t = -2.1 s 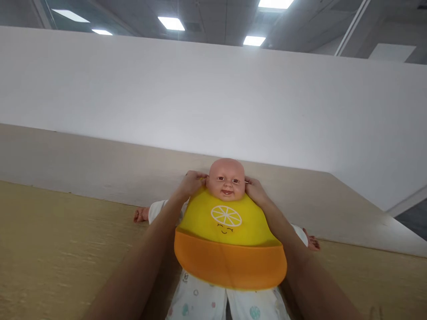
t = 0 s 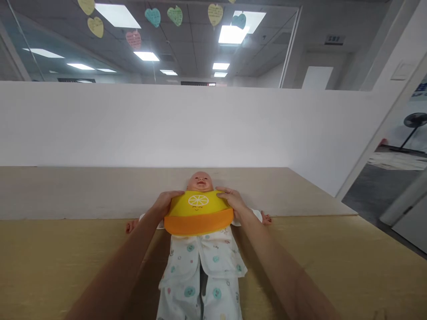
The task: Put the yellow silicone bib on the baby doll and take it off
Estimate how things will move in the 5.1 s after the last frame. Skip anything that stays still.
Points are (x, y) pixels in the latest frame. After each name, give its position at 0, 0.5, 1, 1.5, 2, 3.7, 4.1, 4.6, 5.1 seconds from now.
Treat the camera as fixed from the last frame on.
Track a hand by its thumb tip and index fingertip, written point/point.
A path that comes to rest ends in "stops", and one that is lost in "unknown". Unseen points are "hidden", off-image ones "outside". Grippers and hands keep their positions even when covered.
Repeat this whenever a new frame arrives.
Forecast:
left hand: (185, 194)/(186, 194) (179, 197)/(182, 196) (181, 194)/(183, 193) (167, 232)/(165, 217) (170, 245)/(172, 223) unknown
right hand: (217, 197)/(216, 189) (223, 201)/(221, 198) (228, 205)/(225, 202) (236, 231)/(235, 216) (233, 239)/(232, 218) (262, 225)/(261, 220) (262, 226)/(262, 220) stops

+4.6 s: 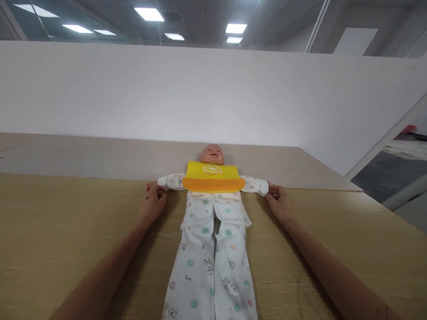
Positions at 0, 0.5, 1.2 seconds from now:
left hand: (163, 195)/(164, 192) (168, 198)/(170, 197) (175, 217)/(175, 218)
right hand: (267, 195)/(267, 189) (267, 195)/(267, 190) (264, 204)/(261, 200)

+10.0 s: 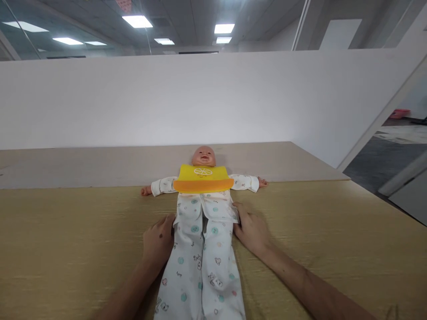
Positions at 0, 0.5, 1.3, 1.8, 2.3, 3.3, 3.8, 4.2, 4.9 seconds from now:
left hand: (175, 227)/(176, 225) (172, 228)/(176, 223) (170, 226)/(170, 226) (173, 225)/(176, 223) (177, 227)/(177, 229) (170, 228)/(171, 230) (173, 231)/(176, 225) (174, 231)/(175, 224) (161, 218)/(163, 220)
right hand: (238, 223)/(233, 206) (237, 224)/(232, 208) (237, 223)/(233, 209) (234, 222)/(232, 209) (234, 223)/(232, 209) (236, 224)/(234, 212) (233, 227)/(228, 213) (232, 225)/(232, 215) (248, 227)/(239, 229)

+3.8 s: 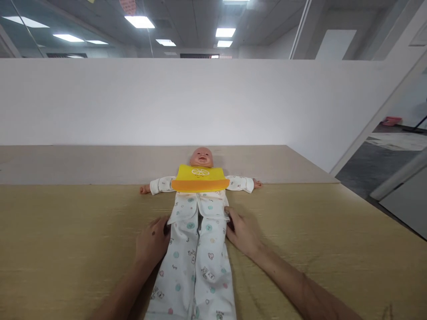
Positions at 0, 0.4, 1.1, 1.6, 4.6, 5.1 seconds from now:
yellow silicone bib with orange pocket: (201, 179) (201, 179) (201, 179) (201, 179) (201, 288) (201, 292)
baby doll in white pajamas: (199, 203) (199, 203) (199, 203) (199, 203) (201, 284) (200, 287)
left hand: (170, 228)/(173, 222) (171, 228)/(172, 222) (159, 215)/(160, 217) (175, 163)/(175, 164) (190, 223)/(190, 216) (191, 226)/(189, 221)
right hand: (227, 225)/(222, 212) (226, 223)/(226, 214) (241, 225)/(232, 227) (224, 164)/(223, 166) unknown

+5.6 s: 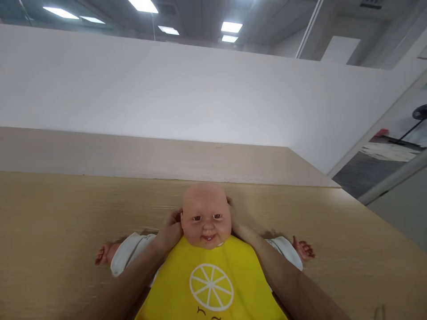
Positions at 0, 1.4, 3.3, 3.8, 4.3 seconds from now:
yellow silicone bib with orange pocket: (211, 299) (204, 296) (295, 190) (291, 208) (290, 211)
left hand: (196, 222)/(197, 220) (190, 218)/(197, 209) (214, 204)/(216, 191) (219, 202)/(218, 192) (203, 201)/(210, 195)
right hand: (218, 198)/(216, 203) (226, 197)/(223, 206) (328, 116)/(335, 118) (326, 184)/(325, 183) (342, 211)/(344, 207)

